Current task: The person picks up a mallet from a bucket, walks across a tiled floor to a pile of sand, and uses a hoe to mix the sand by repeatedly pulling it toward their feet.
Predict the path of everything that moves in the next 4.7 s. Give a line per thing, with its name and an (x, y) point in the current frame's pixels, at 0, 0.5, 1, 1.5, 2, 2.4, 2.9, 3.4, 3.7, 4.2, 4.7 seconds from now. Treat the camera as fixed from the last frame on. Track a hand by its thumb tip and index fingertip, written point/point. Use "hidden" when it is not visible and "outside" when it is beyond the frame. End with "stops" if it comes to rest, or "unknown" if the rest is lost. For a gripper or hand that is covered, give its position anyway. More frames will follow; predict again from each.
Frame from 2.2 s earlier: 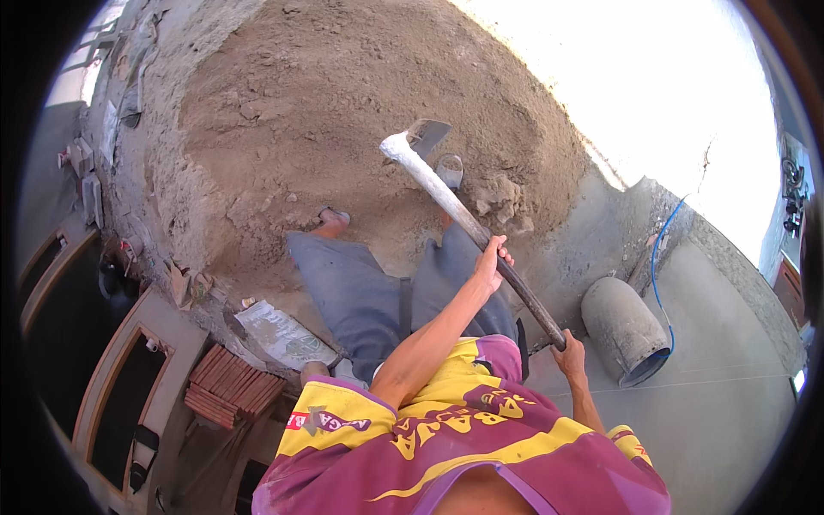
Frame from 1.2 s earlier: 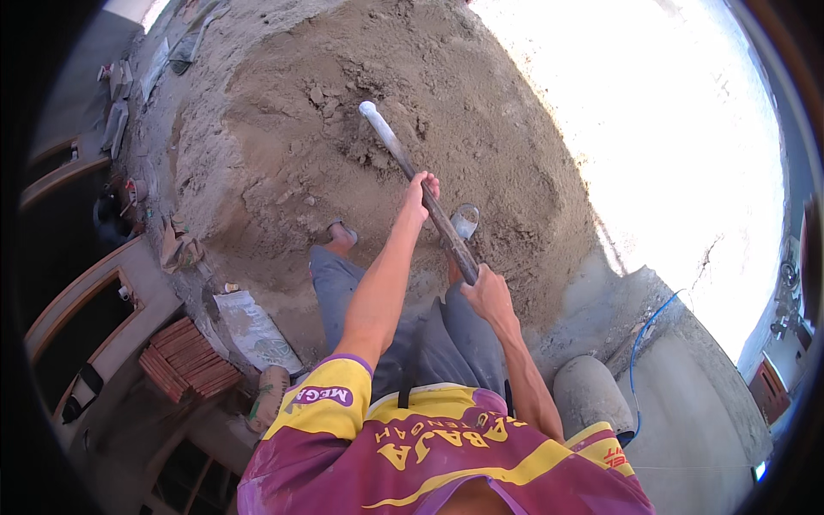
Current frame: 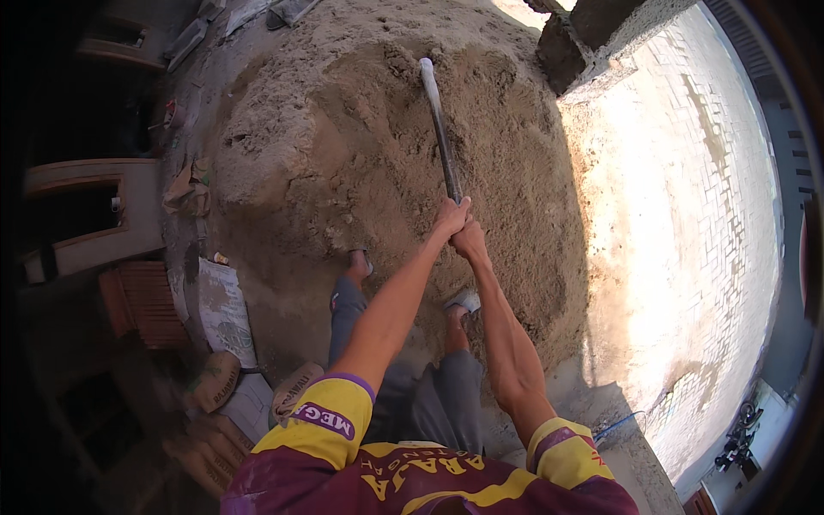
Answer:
long-handled hoe: (440, 131) (476, 330) (458, 60) (427, 125) (461, 267) (465, 288) (420, 181) (475, 320) (484, 328) (469, 125) (484, 303)
left hand: (468, 198)/(455, 204) (496, 361)/(489, 369) (457, 169)/(440, 151) (383, 291)/(386, 287) (471, 276)/(472, 290) (494, 342)/(486, 350) (449, 231)/(438, 240) (485, 329)/(483, 339) (507, 366)/(500, 369) (493, 203)/(461, 204) (497, 313)/(491, 319)
right hand: (450, 221)/(461, 222) (486, 459)/(498, 455) (453, 207)/(459, 209) (437, 193)/(444, 204) (482, 383)/(494, 382) (477, 433)/(486, 429) (437, 288)/(448, 286) (496, 445)/(506, 441) (490, 466)/(499, 464) (475, 227)/(482, 226) (496, 418)/(504, 415)

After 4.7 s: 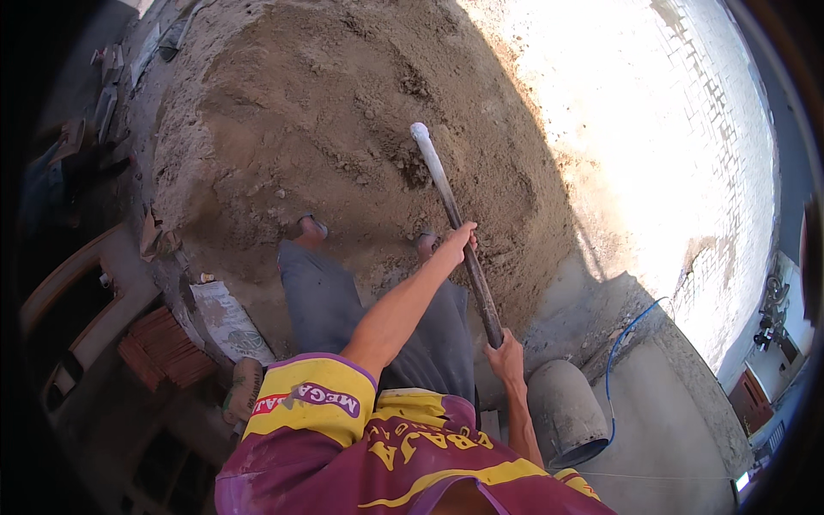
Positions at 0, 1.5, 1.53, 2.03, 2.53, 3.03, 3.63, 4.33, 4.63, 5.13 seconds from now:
long-handled hoe: (453, 214) (463, 268) (467, 270) (321, 106) (398, 220) (436, 227) (427, 180) (462, 206) (436, 47) (472, 230)
left hand: (475, 222)/(471, 230) (491, 299)/(486, 310) (492, 301)/(487, 311) (372, 156)/(366, 159) (413, 227)/(415, 231) (466, 264)/(461, 264) (461, 221)/(452, 233) (487, 253)/(477, 251) (477, 146)/(446, 142) (487, 243)/(486, 250)
right hand: (487, 344)/(498, 339) (499, 405)/(509, 399) (498, 406)/(509, 400) (378, 233)/(390, 221) (444, 335)/(458, 325) (483, 379)/(492, 375) (454, 268)/(467, 264) (478, 361)/(488, 357) (457, 176)/(467, 170) (480, 355)/(492, 351)

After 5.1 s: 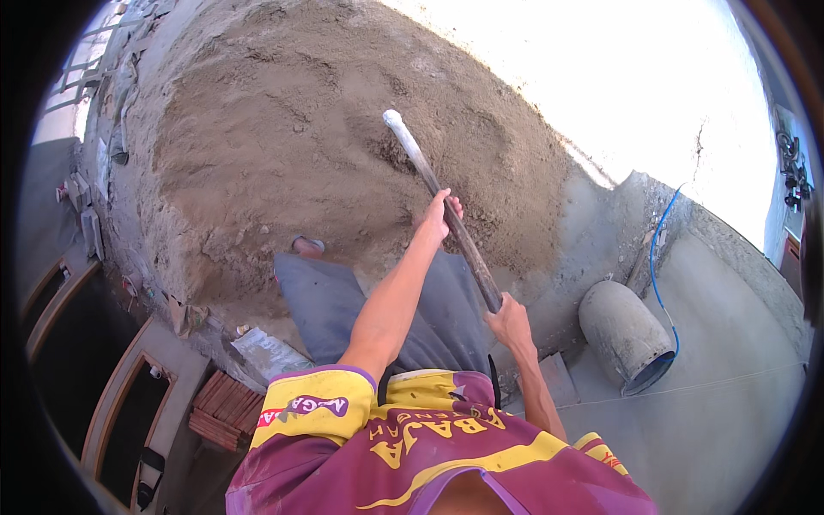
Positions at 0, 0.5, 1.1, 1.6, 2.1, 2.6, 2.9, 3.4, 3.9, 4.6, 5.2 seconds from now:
long-handled hoe: (435, 191) (389, 160) (340, 125) (462, 259) (229, 89) (356, 172) (457, 249) (263, 148) (375, 224) (258, 132) (353, 209)
left hand: (459, 197)/(461, 204) (440, 198)/(433, 201) (395, 151)/(395, 164) (489, 277)/(486, 286) (294, 123)/(294, 133) (381, 171)/(388, 180) (488, 270)/(486, 281) (314, 170)/(317, 175) (395, 218)/(401, 226) (299, 154)/(302, 160) (384, 204)/(384, 213)
right hand: (490, 312)/(502, 304) (477, 301)/(485, 295) (393, 187)/(406, 180) (521, 387)/(531, 377) (312, 169)/(323, 158) (435, 276)/(447, 263) (518, 379)/(528, 369) (360, 238)/(366, 224) (466, 328)/(478, 313) (348, 227)/(355, 220) (438, 308)/(442, 296)

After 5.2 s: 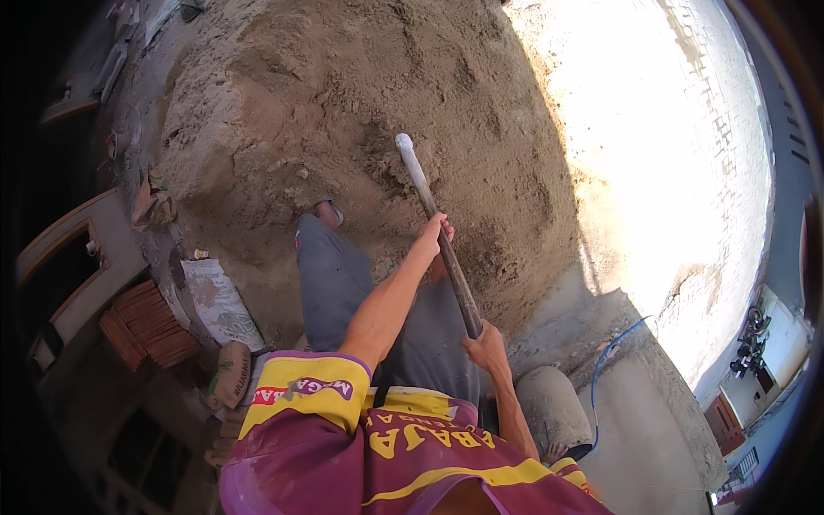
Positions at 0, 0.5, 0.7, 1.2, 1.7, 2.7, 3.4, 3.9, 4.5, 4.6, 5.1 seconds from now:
long-handled hoe: (430, 210) (488, 160) (417, 39) (406, 154) (489, 201) (458, 236) outside (405, 110) (479, 162) (440, 111) (413, 216)
left hand: (452, 221)/(450, 229) (508, 211)/(498, 207) (440, 102)/(423, 98) (433, 174)/(434, 184) (507, 265)/(499, 273) (471, 257)/(468, 267) (445, 48)/(420, 47) (439, 138)/(443, 150) (498, 205)/(493, 212) (468, 155)/(461, 158) (439, 242)/(439, 248)
right hand: (468, 337)/(474, 328) (478, 328)/(484, 328) (412, 170)/(419, 175) (439, 264)/(445, 269) (475, 361)/(482, 358) (469, 357)/(475, 356) (418, 73)/(427, 77) (439, 205)/(446, 214) (483, 325)/(488, 329) (456, 262)/(461, 266) (451, 314)/(464, 308)

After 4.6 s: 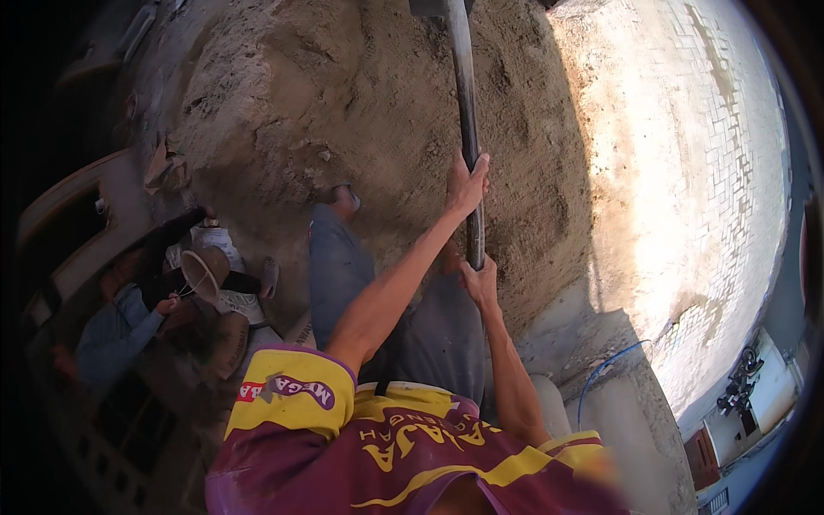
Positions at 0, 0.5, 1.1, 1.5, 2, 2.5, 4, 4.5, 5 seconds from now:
long-handled hoe: (466, 109) (426, 211) (472, 190) (463, 160) (494, 302) (482, 34) outside outside (502, 214)
left hand: (491, 159)/(483, 161) (449, 240)/(448, 246) (496, 222)/(490, 222) (483, 205)/(476, 213) (507, 314)/(501, 321) (519, 95)/(490, 82) outside (459, 17)/(456, 33) (504, 212)/(492, 218)
right hand: (465, 264)/(470, 268) (454, 315)/(467, 309) (482, 344)/(492, 336) (470, 255)/(479, 257) (495, 432)/(505, 432) (491, 168)/(500, 169) (476, 40)/(486, 43) (436, 39)/(449, 57) (482, 389)/(497, 386)

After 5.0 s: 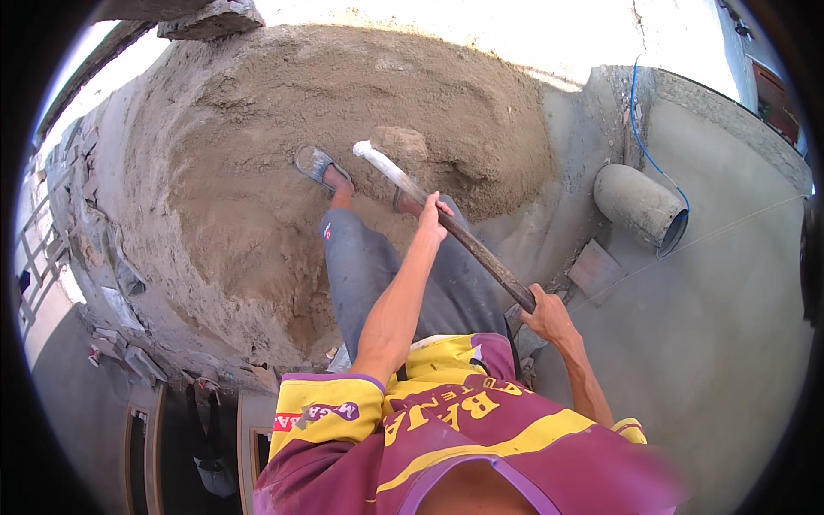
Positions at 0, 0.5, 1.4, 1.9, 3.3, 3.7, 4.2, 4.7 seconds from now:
long-handled hoe: (431, 209) (289, 170) (231, 132) (376, 187) (413, 178) (126, 134) (183, 153) (401, 164)
left hand: (433, 189)/(432, 201) (312, 161)/(315, 166) (265, 124)/(277, 128) (400, 181)/(403, 194) (439, 170)/(441, 184) (136, 124)/(144, 132) (217, 138)/(227, 142) (416, 158)/(419, 168)
right hand: (523, 310)/(532, 296) (455, 246)/(460, 227) (291, 177)/(312, 163) (501, 310)/(514, 295) (544, 298)/(553, 282) (226, 162)/(234, 146) (229, 168)/(243, 164) (509, 280)/(519, 260)

